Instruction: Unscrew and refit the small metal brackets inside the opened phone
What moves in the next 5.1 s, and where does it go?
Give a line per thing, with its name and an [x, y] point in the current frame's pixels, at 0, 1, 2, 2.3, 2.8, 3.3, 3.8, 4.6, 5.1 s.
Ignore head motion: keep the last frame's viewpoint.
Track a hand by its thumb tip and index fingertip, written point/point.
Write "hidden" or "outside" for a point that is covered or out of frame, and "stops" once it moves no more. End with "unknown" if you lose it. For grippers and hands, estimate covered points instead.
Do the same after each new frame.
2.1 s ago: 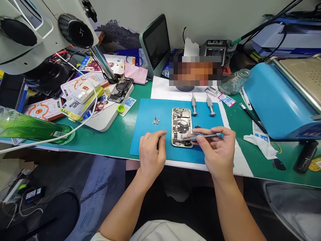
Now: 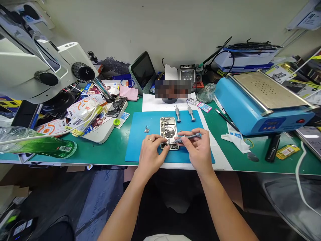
left hand: [167, 144]/[168, 141] [166, 144]/[168, 145] [166, 144]/[168, 145] [166, 144]/[168, 145] [166, 145]/[168, 145] [166, 145]/[169, 146] [166, 145]/[168, 146] [167, 146]/[168, 146] [161, 143]/[164, 138]
right hand: [182, 136]/[192, 133] [182, 136]/[192, 133] [181, 136]/[191, 133] [181, 137]/[191, 133] [182, 136]/[187, 129] [183, 136]/[190, 128] [181, 136]/[187, 122] [182, 136]/[188, 122] [183, 135]/[190, 121]

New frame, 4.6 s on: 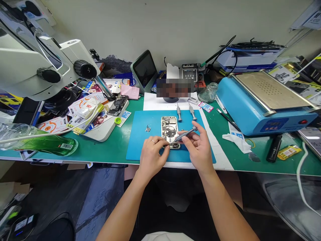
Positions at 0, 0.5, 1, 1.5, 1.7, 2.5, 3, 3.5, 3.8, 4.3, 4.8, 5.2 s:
left hand: [168, 145]/[169, 145] [162, 142]/[165, 137] [164, 142]/[165, 136] [165, 142]/[165, 136] [165, 142]/[165, 136] [165, 142]/[166, 137] [165, 141]/[167, 138] [165, 142]/[168, 138] [168, 145]/[169, 142] [167, 144]/[169, 145] stops

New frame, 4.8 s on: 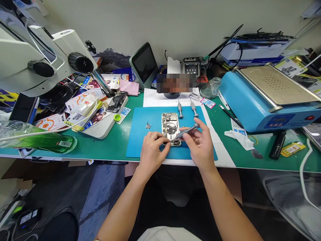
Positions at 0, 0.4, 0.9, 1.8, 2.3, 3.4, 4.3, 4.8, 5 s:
gray precision screwdriver: [184, 132] [184, 132] [184, 132] [184, 133] [184, 133] [185, 130] [181, 132] [178, 133] [177, 134]
left hand: [168, 141]/[170, 142] [168, 141]/[170, 142] [168, 141]/[170, 142] [168, 142]/[170, 142] [164, 139]/[167, 136] [166, 139]/[166, 134] stops
right hand: [184, 133]/[192, 118] [184, 133]/[191, 118] [183, 133]/[190, 118] [183, 133]/[191, 118] [184, 133]/[191, 118] [182, 132]/[188, 115] [180, 136]/[184, 120] [177, 137]/[180, 122] [177, 137]/[179, 122]

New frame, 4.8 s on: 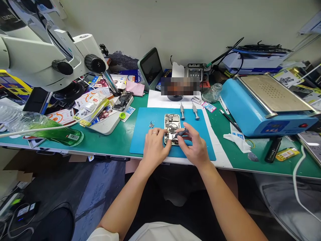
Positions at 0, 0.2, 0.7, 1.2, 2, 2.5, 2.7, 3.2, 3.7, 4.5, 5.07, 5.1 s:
gray precision screwdriver: [181, 133] [179, 133] [178, 133] [175, 131] stops
right hand: [178, 137]/[183, 122] [178, 136]/[182, 122] [178, 136]/[178, 123] [177, 135]/[174, 123] [178, 133]/[171, 123] [178, 133]/[171, 123] [179, 132]/[172, 123] [180, 131]/[172, 122] [175, 133]/[171, 123] stops

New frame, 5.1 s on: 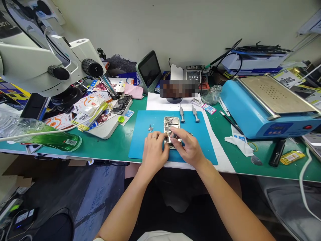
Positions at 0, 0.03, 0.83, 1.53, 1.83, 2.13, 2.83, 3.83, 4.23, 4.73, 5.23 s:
gray precision screwdriver: [172, 134] [172, 134] [171, 135] [173, 135] [180, 133] [178, 134] [174, 134] [175, 135] [176, 135] [181, 133] [182, 133]
right hand: [172, 139]/[169, 128] [172, 139]/[169, 128] [171, 140]/[168, 129] [173, 140]/[174, 128] [178, 137]/[181, 123] [175, 138]/[180, 124] [172, 139]/[174, 126] [173, 139]/[175, 126] [173, 138]/[175, 125] [178, 137]/[184, 122] [179, 137]/[184, 123]

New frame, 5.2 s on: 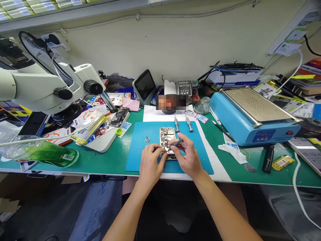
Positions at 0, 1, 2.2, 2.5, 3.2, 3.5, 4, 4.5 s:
right hand: [172, 147]/[176, 134] [176, 143]/[180, 129] [173, 143]/[178, 129] stops

